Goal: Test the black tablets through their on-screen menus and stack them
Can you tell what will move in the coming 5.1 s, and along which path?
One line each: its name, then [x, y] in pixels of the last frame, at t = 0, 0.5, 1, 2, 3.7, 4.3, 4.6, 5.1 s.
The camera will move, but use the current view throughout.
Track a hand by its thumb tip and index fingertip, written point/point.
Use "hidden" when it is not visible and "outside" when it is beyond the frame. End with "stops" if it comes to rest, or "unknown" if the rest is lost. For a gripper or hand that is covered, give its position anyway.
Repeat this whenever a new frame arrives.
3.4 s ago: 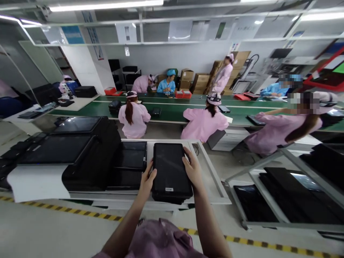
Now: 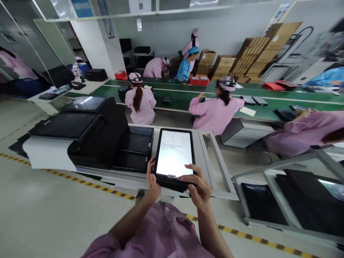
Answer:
right hand: [188, 184]/[180, 180] [191, 181]/[179, 176] [196, 183]/[182, 172] [184, 178]/[171, 171] [185, 168]/[177, 159] [191, 161]/[185, 148] [194, 159]/[188, 147] [191, 155]/[185, 146]

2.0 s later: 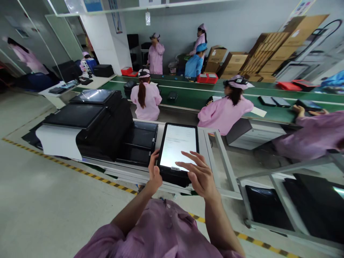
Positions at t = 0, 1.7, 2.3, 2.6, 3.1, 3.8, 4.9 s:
left hand: [155, 167]/[159, 155] [155, 167]/[160, 156] [156, 166]/[161, 156] [157, 165]/[161, 156] [161, 144]/[163, 143] [163, 138]/[164, 133] [165, 140]/[166, 135]
right hand: [188, 171]/[175, 164] [190, 161]/[182, 153] [196, 155]/[190, 142] [199, 153]/[193, 141] [196, 149]/[190, 140] [198, 146]/[191, 139] [198, 143]/[188, 140]

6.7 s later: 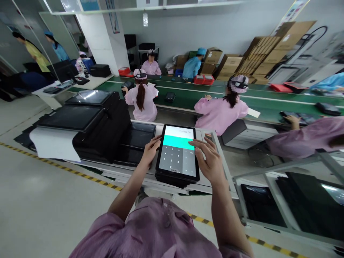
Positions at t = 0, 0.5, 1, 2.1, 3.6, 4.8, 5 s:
right hand: [195, 148]/[187, 143] [198, 143]/[192, 137] [194, 139]/[188, 133] [198, 139]/[194, 135] [191, 140]/[189, 131] [193, 142]/[185, 141] [193, 141]/[185, 140]

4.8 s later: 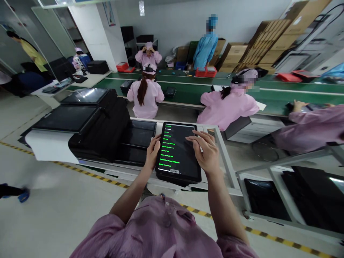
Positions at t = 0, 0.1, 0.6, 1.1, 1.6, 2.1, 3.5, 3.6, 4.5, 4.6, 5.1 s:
black tablet: [178, 150] [179, 150] [181, 151] [221, 155] [203, 139] stops
left hand: [159, 141]/[163, 138] [159, 141]/[163, 137] [162, 142]/[165, 141] [183, 144]/[185, 141] [176, 141]/[179, 140] [170, 138]/[171, 135] [166, 135]/[164, 131] [166, 135]/[164, 130] [169, 180]/[160, 155] stops
right hand: [194, 140]/[186, 139] [194, 140]/[186, 139] [209, 146]/[203, 142] [227, 157]/[224, 157] [207, 138]/[208, 138] [208, 134]/[208, 132] [191, 141]/[194, 132] [192, 141]/[194, 132] [186, 175]/[179, 163] [180, 178]/[173, 165] [192, 176]/[200, 155]

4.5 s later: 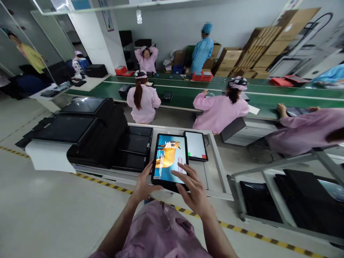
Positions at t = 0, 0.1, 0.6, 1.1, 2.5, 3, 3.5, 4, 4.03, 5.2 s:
left hand: [162, 186]/[154, 162] [162, 186]/[154, 163] [162, 185]/[154, 164] [162, 184]/[154, 165] [154, 159]/[155, 163] stops
right hand: [177, 183]/[170, 172] [171, 185]/[165, 173] [184, 183]/[191, 163] [171, 185]/[191, 165] [184, 183]/[178, 175] [175, 177]/[169, 170] [179, 178]/[173, 169] [181, 178]/[176, 168] [181, 177]/[176, 167] [183, 168]/[182, 156]

